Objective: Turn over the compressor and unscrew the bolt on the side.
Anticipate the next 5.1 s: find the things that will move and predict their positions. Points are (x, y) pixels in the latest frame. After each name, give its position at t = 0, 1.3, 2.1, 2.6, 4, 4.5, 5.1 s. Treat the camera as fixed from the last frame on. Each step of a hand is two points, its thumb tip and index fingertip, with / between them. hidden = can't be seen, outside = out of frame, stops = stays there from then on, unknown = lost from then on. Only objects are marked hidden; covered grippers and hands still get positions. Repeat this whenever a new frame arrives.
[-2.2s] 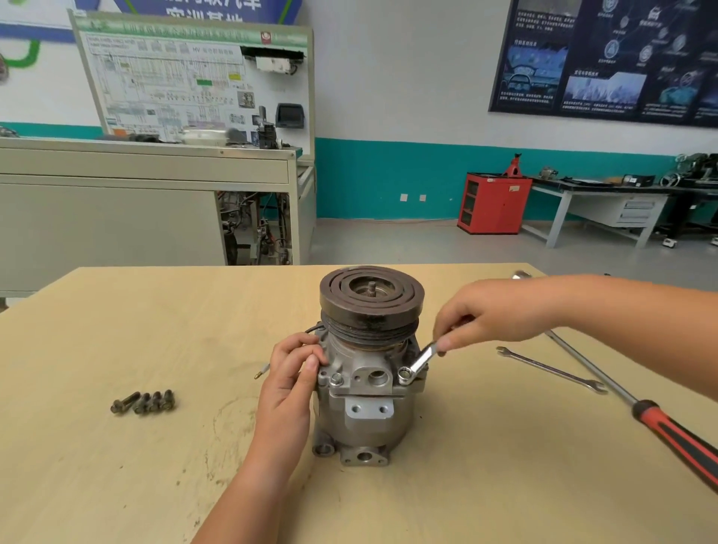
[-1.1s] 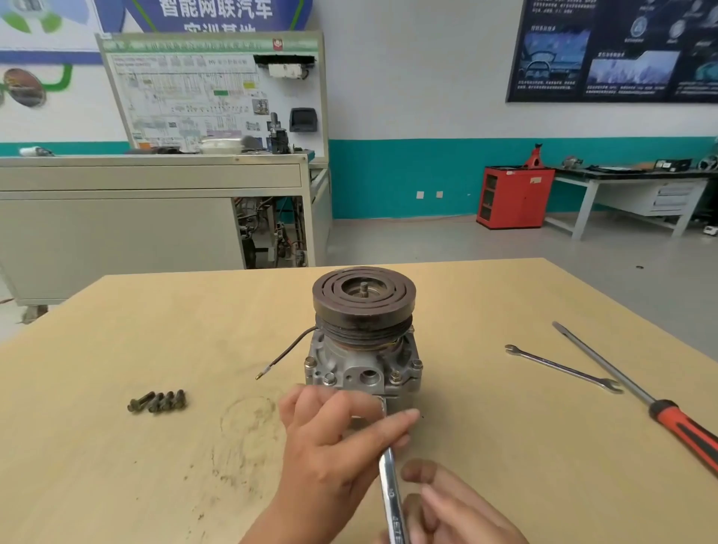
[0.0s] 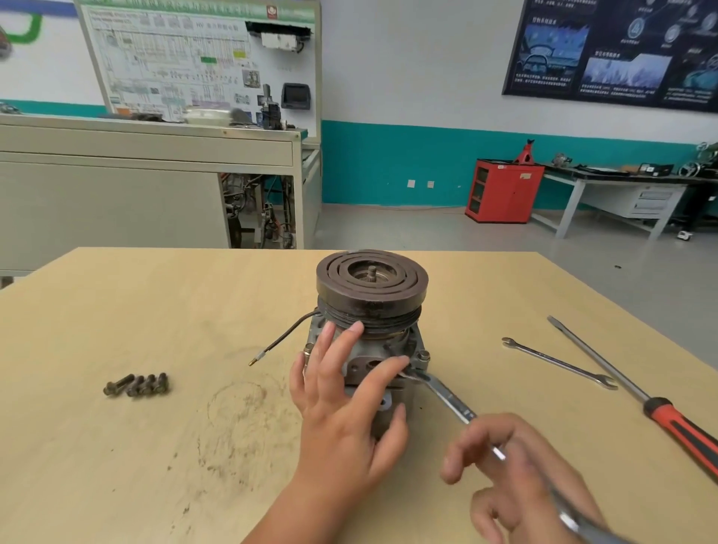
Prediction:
offset ring wrench: (510, 462) (504, 465) (511, 330) (527, 454) hidden (543, 395) (565, 356)
left hand: (400, 398)/(403, 355) (397, 395)/(396, 346) (396, 395)/(396, 342) (398, 399)/(396, 350) (397, 398)/(403, 354) (394, 399)/(408, 356) (396, 399)/(390, 339)
right hand: (557, 513)/(461, 480) (525, 536)/(423, 417) (518, 297)/(505, 327) (529, 481)/(440, 398) unknown

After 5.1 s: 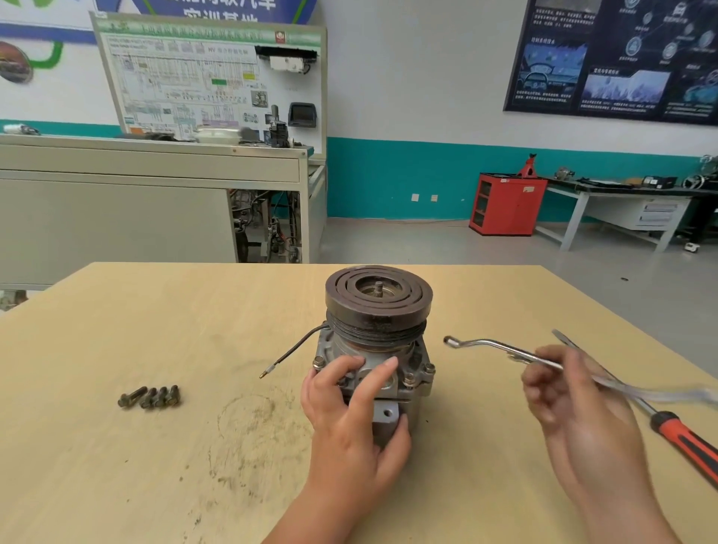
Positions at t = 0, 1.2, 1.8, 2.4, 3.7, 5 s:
offset ring wrench: (567, 369) (459, 322) (551, 452) (548, 411) (544, 400) (532, 458)
left hand: (403, 411)/(396, 352) (404, 413)/(413, 362) (405, 412)/(400, 364) (403, 410)/(412, 373) (403, 414)/(413, 373) (409, 407)/(403, 362)
right hand: (562, 352)/(536, 357) (456, 297)/(438, 307) (503, 433)/(489, 389) (508, 377)/(478, 383) (525, 369)/(487, 381) (521, 457)/(463, 410)

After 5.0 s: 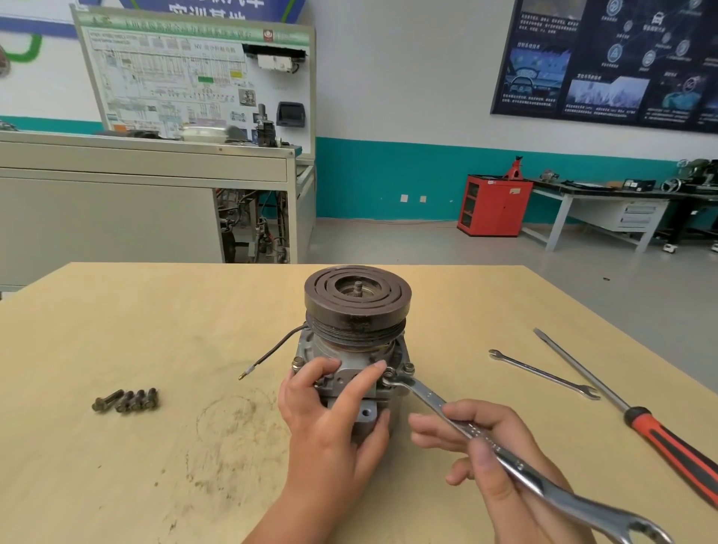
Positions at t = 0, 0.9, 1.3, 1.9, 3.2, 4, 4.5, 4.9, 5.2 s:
offset ring wrench: (499, 453) (534, 375) (511, 449) (486, 345) (472, 325) (493, 457) (515, 401) (467, 318) (543, 428)
left hand: (388, 406)/(382, 361) (388, 406)/(380, 361) (385, 406)/(384, 361) (386, 407)/(363, 351) (307, 378)/(325, 373) (326, 382)/(328, 373) (325, 380)/(323, 370) stops
right hand: (485, 452)/(437, 408) (540, 357)/(493, 361) (504, 455)/(436, 402) (501, 324)/(479, 335) (482, 299)/(467, 309) (468, 465)/(432, 420) (478, 368)/(457, 377) (467, 299)/(455, 305) (499, 392)/(489, 385)

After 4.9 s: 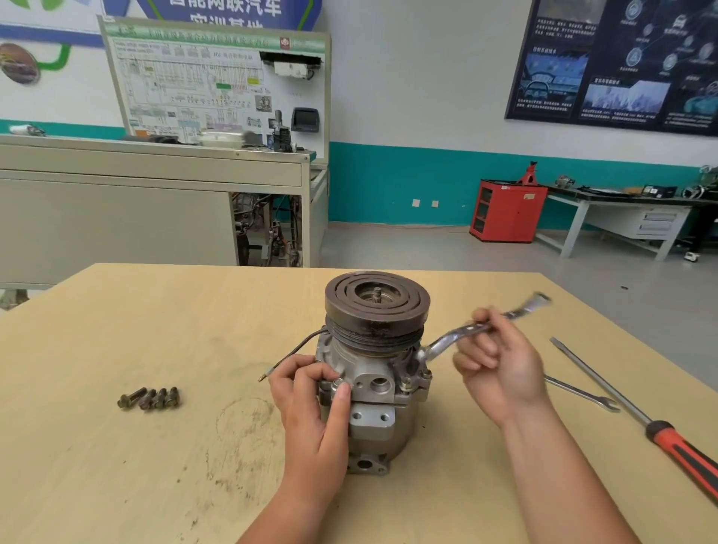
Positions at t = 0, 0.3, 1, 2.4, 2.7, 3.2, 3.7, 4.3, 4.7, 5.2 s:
offset ring wrench: (485, 326) (565, 440) (527, 447) (490, 468) (510, 363) (555, 439) (527, 459) (546, 369) (535, 453) (514, 372)
left hand: (344, 385)/(342, 375) (343, 386)/(341, 376) (377, 412)/(350, 375) (413, 421)/(353, 366) (405, 422)/(358, 364) (406, 425)/(360, 366) stops
right hand: (485, 308)/(473, 314) (519, 402)/(508, 395) (523, 427)/(454, 410) (455, 462)/(432, 419) (495, 358)/(478, 373) (521, 418)/(496, 415) (481, 416)/(449, 408) (551, 366)/(528, 360) (498, 404)/(462, 405) (500, 364)/(478, 377)

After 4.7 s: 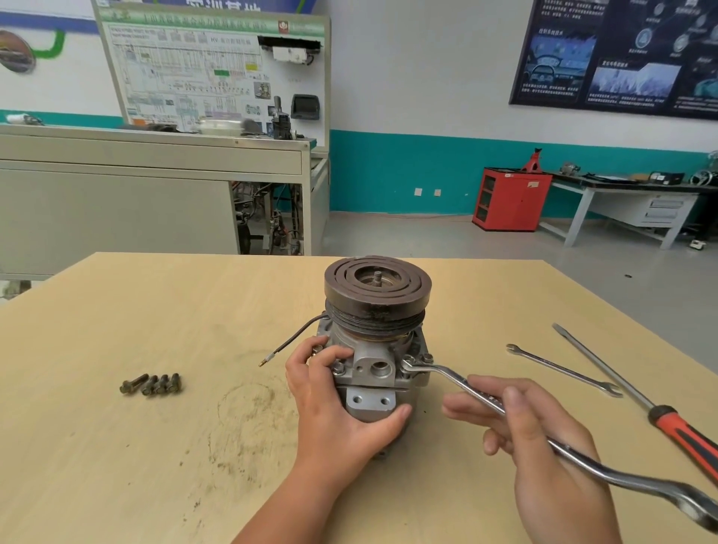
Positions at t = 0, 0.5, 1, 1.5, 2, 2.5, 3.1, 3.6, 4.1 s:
offset ring wrench: (538, 435) (517, 355) (566, 359) (519, 446) (485, 324) (502, 404) (491, 403) (481, 401) (481, 401)
hex bolt: (407, 365) (407, 365) (407, 365) (407, 365) (407, 365) (407, 365) (408, 368) (267, 454) (114, 414)
left hand: (409, 411)/(359, 350) (410, 411)/(360, 348) (408, 413)/(359, 353) (410, 411)/(357, 351) (408, 410)/(359, 350) outside/(582, 519) (468, 502)/(450, 401) (269, 460)/(260, 416) (50, 409)/(73, 401)
right hand: (501, 387)/(464, 389) (503, 348)/(481, 360) (586, 341)/(524, 342) (467, 421)/(435, 384) (484, 318)/(463, 331) (478, 394)/(482, 399) (398, 376)/(393, 365) (261, 468)/(242, 461) (116, 405)/(120, 400)

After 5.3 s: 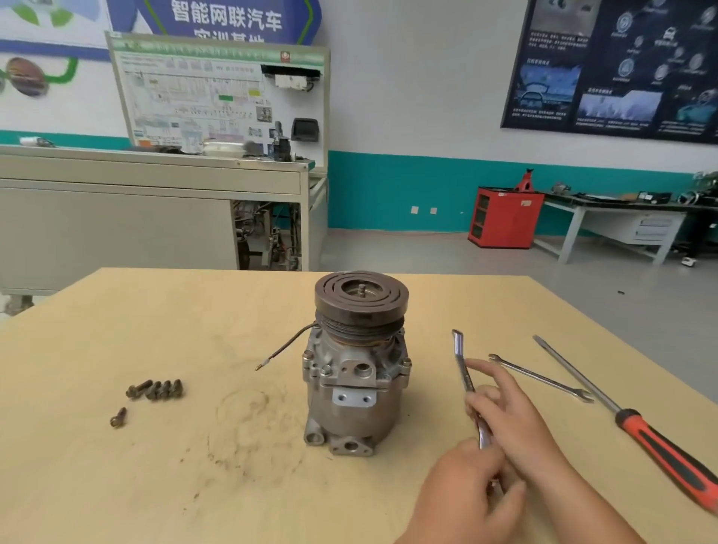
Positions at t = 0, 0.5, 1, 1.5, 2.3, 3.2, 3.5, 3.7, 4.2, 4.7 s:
offset ring wrench: (476, 409) (503, 421) (505, 413) (489, 419) (442, 442) (478, 359) (487, 338) (516, 424) (428, 457) (464, 343)
left hand: (529, 490)/(516, 488) outside/(469, 491) (393, 389)/(330, 330) (384, 401)/(338, 337) (364, 400)/(331, 338) (360, 392)/(327, 348) (356, 393)/(325, 345) (355, 394)/(328, 346) (353, 391)/(327, 340) (350, 387)/(326, 341)
right hand: (469, 397)/(453, 370) (497, 413)/(472, 387) (468, 386)/(446, 373) (468, 412)/(432, 402) (424, 426)/(409, 454) (466, 341)/(488, 350) (493, 323)/(494, 323) (497, 396)/(505, 396) (396, 432)/(385, 452) (464, 318)/(476, 334)

